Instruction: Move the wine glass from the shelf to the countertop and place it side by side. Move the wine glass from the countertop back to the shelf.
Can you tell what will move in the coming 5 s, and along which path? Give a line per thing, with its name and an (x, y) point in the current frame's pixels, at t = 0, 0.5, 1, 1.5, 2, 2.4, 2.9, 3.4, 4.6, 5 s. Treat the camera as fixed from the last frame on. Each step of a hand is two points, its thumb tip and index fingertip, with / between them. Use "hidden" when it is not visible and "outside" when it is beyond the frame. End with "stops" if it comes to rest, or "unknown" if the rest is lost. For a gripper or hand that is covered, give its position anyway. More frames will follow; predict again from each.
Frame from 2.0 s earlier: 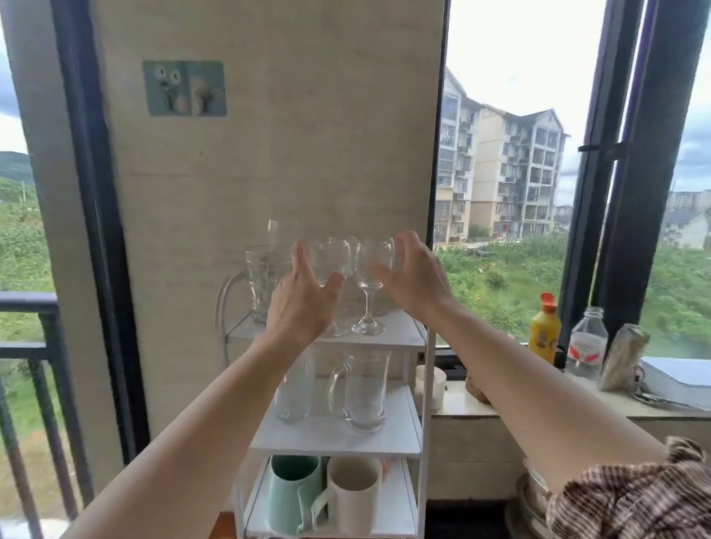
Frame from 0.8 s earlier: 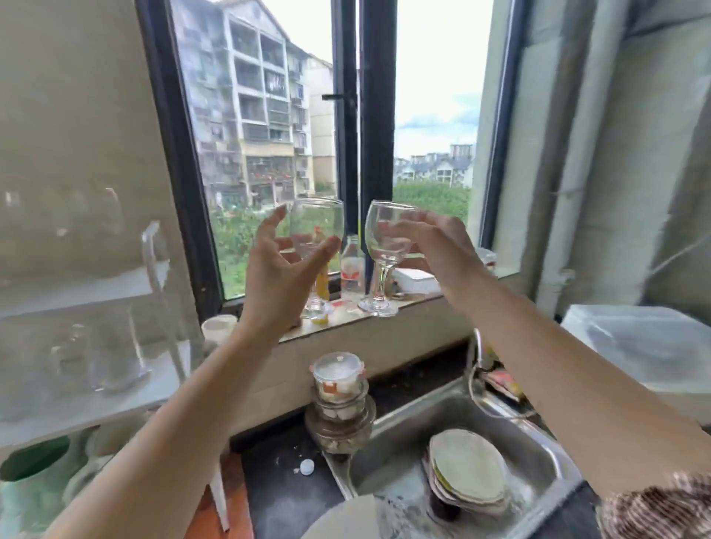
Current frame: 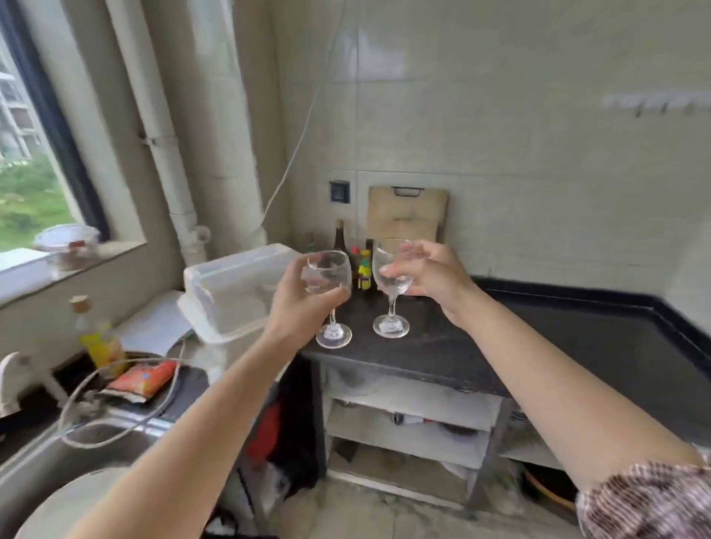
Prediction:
small wine glass: (330, 291) (463, 261) (503, 273) (496, 281) stops
small wine glass: (392, 280) (498, 267) (525, 277) (515, 288) (507, 290) (509, 285) stops
left hand: (349, 292)/(331, 261) (476, 257)/(465, 238) (517, 267)/(505, 253) (509, 276)/(501, 265) (504, 277)/(492, 265) (499, 270)/(483, 260) (444, 256)/(432, 251) (323, 321)/(298, 311) unknown
right hand: (381, 271)/(392, 249) (494, 252)/(499, 242) (525, 262)/(530, 254) (517, 274)/(522, 269) (510, 276)/(513, 268) (513, 267)/(517, 258) (463, 252)/(458, 247) (353, 301)/(340, 291) unknown

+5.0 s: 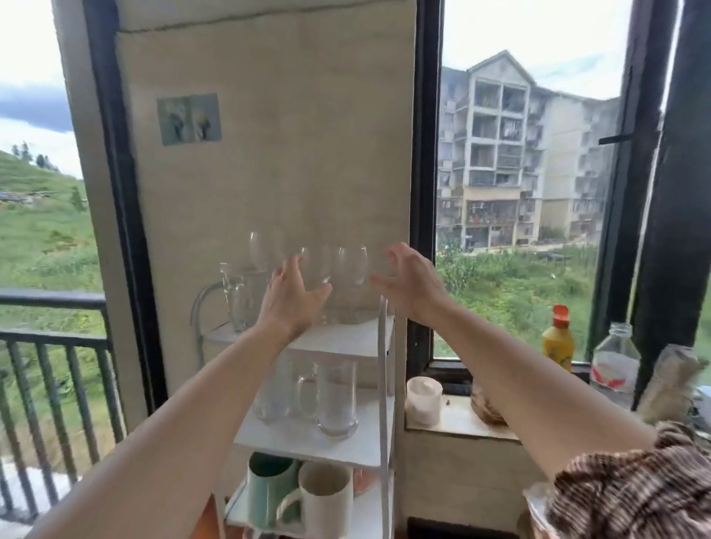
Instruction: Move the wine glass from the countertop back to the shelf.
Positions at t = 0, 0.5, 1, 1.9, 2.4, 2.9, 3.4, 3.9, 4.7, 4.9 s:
small wine glass: (317, 276) (316, 276) (319, 254) outside hidden hidden hidden hidden hidden hidden
small wine glass: (351, 277) (350, 274) (356, 250) hidden hidden hidden hidden hidden hidden hidden
left hand: (328, 283)/(303, 253) (334, 274)/(300, 245) (338, 252)/(306, 225) outside unknown
right hand: (364, 274)/(385, 254) (335, 258)/(361, 251) (342, 234)/(373, 225) outside unknown

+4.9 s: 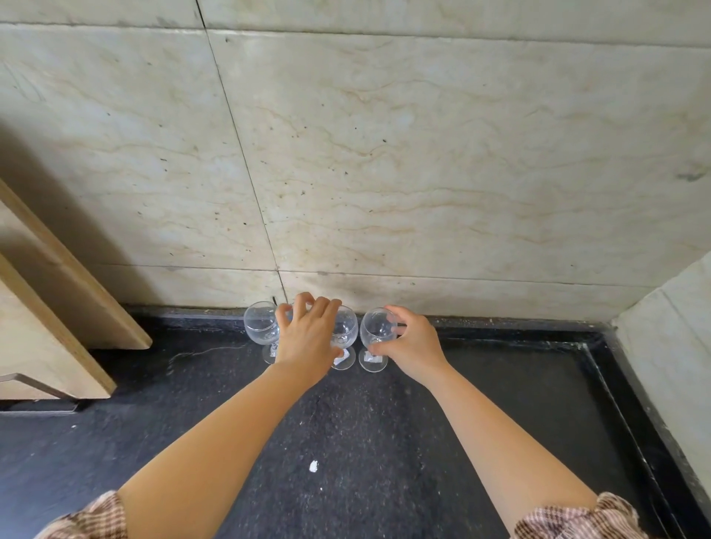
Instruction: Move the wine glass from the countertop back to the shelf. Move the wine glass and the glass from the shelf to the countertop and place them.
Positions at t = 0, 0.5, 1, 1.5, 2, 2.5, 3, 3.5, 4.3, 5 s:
left hand: (345, 342)/(338, 294) (334, 339)/(318, 290) outside unknown
right hand: (367, 348)/(382, 305) (364, 336)/(379, 295) outside/(43, 396) unknown

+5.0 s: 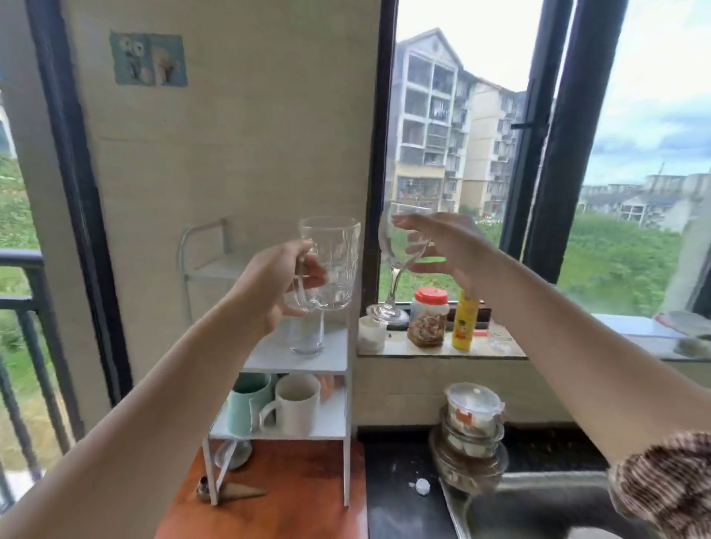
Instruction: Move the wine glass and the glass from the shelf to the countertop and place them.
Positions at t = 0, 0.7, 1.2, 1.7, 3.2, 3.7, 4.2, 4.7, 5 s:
larger wine glass: (401, 251) outside hidden hidden hidden hidden hidden hidden hidden
faceted glass mug: (328, 262) outside hidden hidden hidden hidden hidden hidden hidden
left hand: (311, 243)/(320, 262) outside unknown
right hand: (393, 222)/(399, 231) outside unknown

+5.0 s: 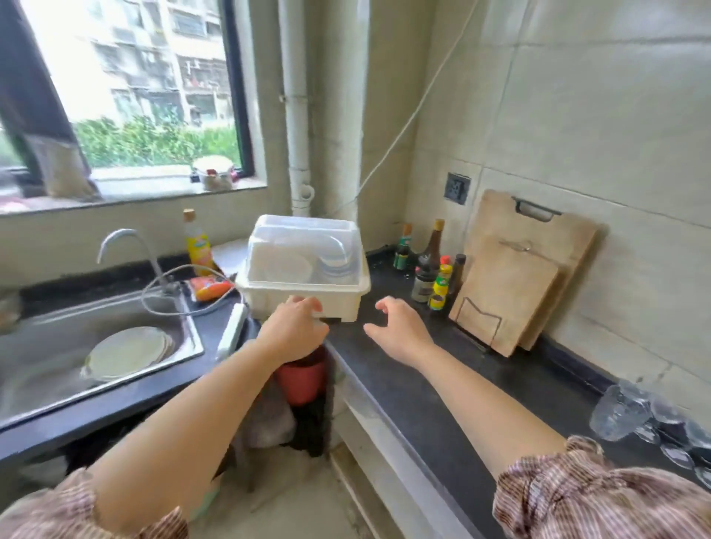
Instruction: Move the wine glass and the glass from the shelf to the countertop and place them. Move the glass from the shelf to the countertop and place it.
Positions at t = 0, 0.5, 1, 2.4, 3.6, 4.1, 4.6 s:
ribbed glass mug: hidden outside outside outside outside (27, 346) (317, 383)
smooth clear glass mug: hidden outside outside outside outside (40, 377) (345, 426)
left hand: (326, 324)/(321, 308) outside outside outside outside outside/(1, 350) (302, 363)/(310, 380)
right hand: (365, 324)/(376, 306) outside outside outside outside outside (339, 403)/(321, 419)

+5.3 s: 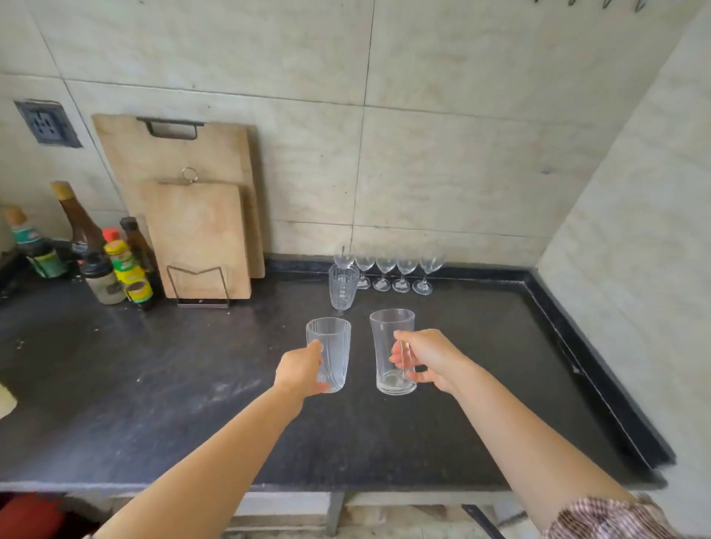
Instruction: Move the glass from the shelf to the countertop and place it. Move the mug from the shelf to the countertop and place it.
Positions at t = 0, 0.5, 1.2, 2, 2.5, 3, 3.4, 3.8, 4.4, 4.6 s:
ribbed glass mug: (329, 353) (380, 299) (376, 281) (379, 286) (379, 286) hidden hidden hidden hidden hidden
smooth clear glass mug: (393, 351) (415, 300) (406, 287) (409, 289) (409, 289) hidden hidden hidden hidden hidden
left hand: (320, 345)/(323, 358) (374, 296)/(384, 304) (378, 287)/(387, 295) (364, 289)/(366, 294) (176, 359)/(175, 348) unknown
right hand: (396, 336)/(394, 352) (419, 288)/(416, 300) (409, 286)/(403, 297) (406, 283)/(414, 283) (229, 335)/(232, 319) unknown

